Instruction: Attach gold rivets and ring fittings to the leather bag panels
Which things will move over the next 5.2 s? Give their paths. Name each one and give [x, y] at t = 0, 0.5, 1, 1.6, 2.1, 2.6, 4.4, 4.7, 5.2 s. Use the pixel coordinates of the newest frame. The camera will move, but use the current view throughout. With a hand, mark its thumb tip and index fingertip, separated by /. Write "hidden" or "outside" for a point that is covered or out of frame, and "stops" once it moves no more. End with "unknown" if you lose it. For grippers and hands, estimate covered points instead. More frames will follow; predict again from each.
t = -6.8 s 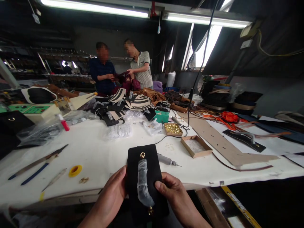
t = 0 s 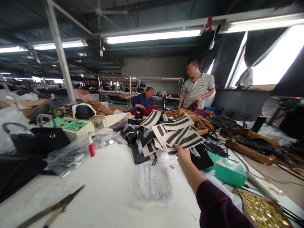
black leather panel with striped beige back: [184, 137] [186, 166] [233, 210] hidden hidden hidden hidden hidden hidden
right hand: [174, 142]/[177, 140] [181, 178]/[186, 178] [230, 212]/[229, 197] unknown

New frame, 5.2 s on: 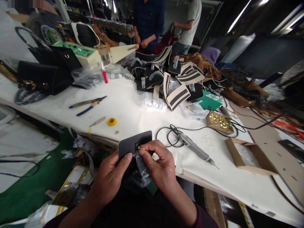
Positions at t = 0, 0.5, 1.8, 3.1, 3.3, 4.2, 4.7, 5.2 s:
black leather panel with striped beige back: [136, 158] [139, 157] [158, 190] [157, 180] [159, 177] [160, 182] stops
left hand: [132, 153]/[135, 148] [135, 161]/[138, 149] [159, 162]/[167, 158] [161, 155]/[162, 152] [163, 156]/[164, 153] stops
right hand: [142, 149]/[140, 150] [145, 154]/[145, 153] [176, 166]/[167, 167] [168, 154]/[167, 161] [170, 155]/[170, 154] [220, 150]/[218, 147] [216, 148]/[214, 149] [216, 145]/[215, 147]

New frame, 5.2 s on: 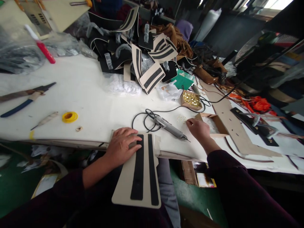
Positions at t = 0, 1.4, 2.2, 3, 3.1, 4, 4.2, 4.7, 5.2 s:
gray corded electric screwdriver: [170, 129] [170, 129] [170, 129] [167, 126] [167, 125] [160, 114] [160, 115] [159, 117] [155, 116]
small gold screw rivet: [187, 122] [139, 140] stops
right hand: [188, 122]/[188, 123] [142, 141]/[141, 143] [141, 141]/[144, 140] [165, 130]/[167, 123] [166, 129]/[167, 122] [139, 121]/[146, 130] [139, 121]/[144, 130] [136, 124]/[142, 131] [135, 123]/[140, 130]

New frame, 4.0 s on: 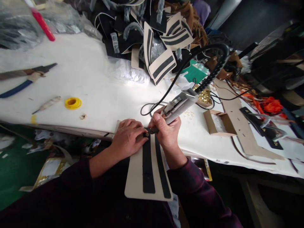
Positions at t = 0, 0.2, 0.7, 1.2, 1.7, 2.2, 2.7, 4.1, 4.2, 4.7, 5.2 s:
black leather panel with striped beige back: [148, 165] [148, 165] [148, 166] [147, 165] [147, 163] [155, 160] [162, 169] [88, 168] [88, 170] [117, 182] [142, 193]
gray corded electric screwdriver: [177, 108] [176, 108] [173, 111] [170, 110] [174, 96] [172, 117] stops
gold ring fitting: [83, 117] [83, 117] [83, 117] [83, 117] [83, 117] [83, 117] [83, 117] [84, 117] [85, 117] [120, 167] [153, 185]
left hand: [147, 137]/[147, 133] [147, 137]/[147, 133] [147, 137]/[147, 132] [147, 137]/[147, 132] [146, 137]/[147, 132] [148, 137]/[144, 133] [142, 142]/[137, 135] [70, 172]/[86, 163] [69, 172]/[87, 164] [100, 179]/[117, 170] [128, 186]/[145, 183]
right hand: [153, 113]/[158, 124] [153, 113]/[156, 123] [149, 117]/[153, 125] [148, 115]/[151, 124] [169, 106]/[171, 100] [190, 140]/[185, 134] [187, 196]/[180, 192] [85, 117]/[85, 118] [86, 118]/[87, 118] [117, 176]/[125, 165] [154, 200]/[152, 182]

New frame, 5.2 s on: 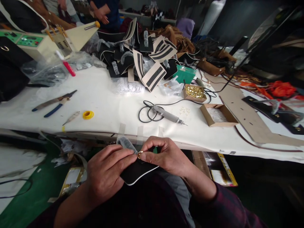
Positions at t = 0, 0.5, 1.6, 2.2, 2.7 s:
black leather panel with striped beige back: [135, 165] [143, 167] [138, 156] [141, 148] [141, 153]
gold ring fitting: [140, 154] [147, 159] [144, 152] hidden hidden
left hand: [126, 161]/[136, 156] [133, 162]/[144, 160] [133, 155]/[142, 152] [149, 133]/[149, 129] [148, 130]/[145, 123]
right hand: [138, 159]/[141, 155] [146, 161]/[148, 164] [147, 154]/[143, 151] [153, 133]/[152, 133] [150, 129]/[153, 129]

